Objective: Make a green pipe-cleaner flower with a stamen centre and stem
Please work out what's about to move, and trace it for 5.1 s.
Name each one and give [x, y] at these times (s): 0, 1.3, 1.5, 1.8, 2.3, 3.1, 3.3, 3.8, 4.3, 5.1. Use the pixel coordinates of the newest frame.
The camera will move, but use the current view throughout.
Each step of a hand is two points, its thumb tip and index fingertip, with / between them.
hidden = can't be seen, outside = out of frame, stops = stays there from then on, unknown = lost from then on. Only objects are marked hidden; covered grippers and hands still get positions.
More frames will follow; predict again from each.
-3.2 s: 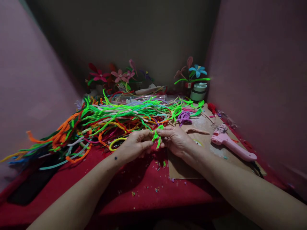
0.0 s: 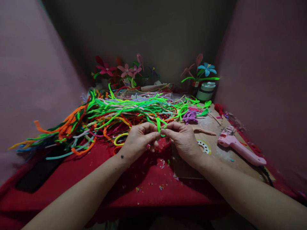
green pipe-cleaner leaf: [160, 127] [160, 126] [160, 126] [160, 125] [161, 126] [161, 134] [162, 134] [161, 129] stops
left hand: [165, 134]/[160, 134] [165, 133]/[162, 131] [165, 133]/[162, 131] [163, 131]/[159, 131] [161, 131]/[160, 132] [160, 137]/[158, 139] [159, 138]/[159, 136] [163, 135]/[161, 138] [163, 135]/[160, 137] [162, 133]/[160, 139]
right hand: [162, 130]/[162, 131] [164, 130]/[165, 140] [163, 130]/[166, 140] [162, 130]/[163, 135] [158, 134]/[161, 134] [158, 132]/[161, 138] [158, 132]/[164, 137] [161, 133]/[164, 134] [160, 136]/[161, 137] [163, 136]/[166, 138]

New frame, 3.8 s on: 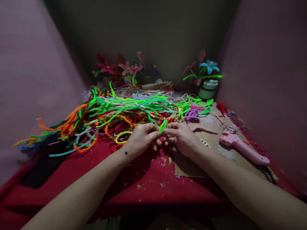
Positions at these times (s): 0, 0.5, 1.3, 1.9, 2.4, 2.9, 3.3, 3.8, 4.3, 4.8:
green pipe-cleaner leaf: [163, 127] [162, 126] [163, 127] [163, 125] [158, 133] [159, 132] [158, 132] [159, 134] [158, 132] [159, 131]
left hand: [164, 133]/[162, 137] [165, 133]/[161, 135] [163, 131]/[162, 137] [163, 130]/[160, 131] [161, 129]/[158, 131] [163, 131]/[160, 136] [165, 132]/[161, 139] [163, 131]/[158, 137] [158, 121]/[157, 126] [158, 139]/[158, 135]
right hand: [162, 131]/[165, 132] [161, 134]/[162, 136] [164, 134]/[168, 136] [161, 129]/[164, 133] [155, 137]/[162, 143] [156, 139]/[163, 142] [155, 139]/[161, 143] [156, 140]/[164, 143] [155, 137]/[163, 143] [157, 135]/[160, 142]

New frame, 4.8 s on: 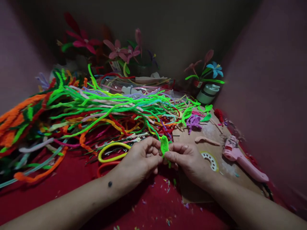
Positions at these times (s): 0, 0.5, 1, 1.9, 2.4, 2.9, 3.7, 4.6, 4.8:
green pipe-cleaner leaf: [165, 146] [167, 149] [165, 153] [172, 143] [170, 145] [170, 145] [173, 141] [166, 149] [165, 153]
left hand: [164, 158]/[162, 151] [167, 160]/[169, 155] [165, 156]/[161, 159] [171, 161]/[172, 163] [172, 162]/[172, 164] [171, 163]/[170, 165] [174, 164]/[170, 167] [160, 154]/[159, 160] [163, 154]/[163, 154]
right hand: [163, 153]/[166, 161] [165, 155]/[168, 161] [164, 160]/[169, 166] [169, 149]/[169, 152] [167, 150]/[170, 153] [165, 150]/[169, 156] [170, 144]/[176, 153] [163, 157]/[166, 162] [161, 161]/[165, 165]

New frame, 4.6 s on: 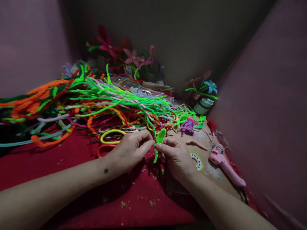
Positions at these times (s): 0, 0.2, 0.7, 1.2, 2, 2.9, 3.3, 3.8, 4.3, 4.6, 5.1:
green pipe-cleaner leaf: [160, 139] [158, 142] [155, 147] [155, 147] [154, 151] [152, 151] [154, 145] [157, 141] stops
left hand: [154, 142]/[152, 147] [157, 141]/[156, 143] [158, 146]/[155, 152] [153, 149]/[156, 153] [157, 143]/[156, 146] [154, 139]/[154, 145] [156, 135]/[154, 137] [159, 147]/[156, 147] [155, 144]/[155, 145] [156, 146]/[153, 151] [155, 148]/[150, 153]
right hand: [156, 145]/[158, 150] [154, 148]/[157, 152] [152, 154]/[153, 157] [152, 155]/[157, 161] [149, 154]/[156, 162] [151, 152]/[150, 161] [153, 148]/[152, 153] [156, 146]/[155, 151] [156, 145]/[157, 145] [156, 145]/[158, 147] [156, 145]/[156, 148]

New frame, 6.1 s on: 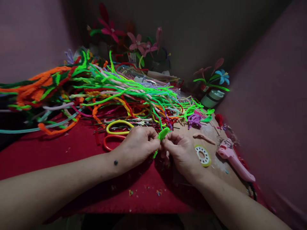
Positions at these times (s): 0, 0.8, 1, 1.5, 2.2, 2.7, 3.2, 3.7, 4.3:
green pipe-cleaner leaf: [162, 135] [165, 143] [164, 139] [164, 134] [166, 136] [169, 133] [171, 132] [167, 132] [168, 132]
left hand: [160, 141]/[157, 147] [169, 147]/[158, 152] [165, 143]/[157, 148] [164, 137]/[159, 145] [160, 135]/[159, 142] [164, 135]/[159, 144] [169, 141]/[163, 141] [166, 140]/[161, 147] [165, 141]/[159, 147]
right hand: [160, 140]/[164, 145] [167, 132]/[167, 141] [165, 134]/[165, 140] [161, 137]/[163, 141] [160, 139]/[162, 142] [163, 136]/[164, 140] [165, 135]/[166, 140] [166, 133]/[165, 138] [164, 134]/[161, 140]

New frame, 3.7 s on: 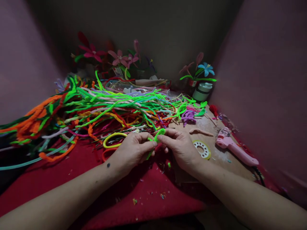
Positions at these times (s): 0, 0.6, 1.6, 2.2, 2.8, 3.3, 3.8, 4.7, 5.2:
green pipe-cleaner leaf: [158, 135] [159, 136] [162, 137] [163, 138] [162, 138] [160, 137] [163, 136] [156, 142] [157, 139]
left hand: [159, 143]/[155, 151] [159, 144]/[153, 151] [153, 146]/[156, 151] [158, 143]/[155, 150] [155, 150]/[152, 154] [154, 140]/[157, 154] [154, 146]/[151, 155] [156, 137]/[152, 146] [161, 144]/[155, 152]
right hand: [158, 137]/[158, 141] [156, 138]/[155, 144] [156, 142]/[159, 149] [159, 140]/[159, 146] [157, 144]/[165, 150] [156, 142]/[159, 149] [157, 140]/[162, 146] [156, 135]/[155, 144] [158, 134]/[158, 141]

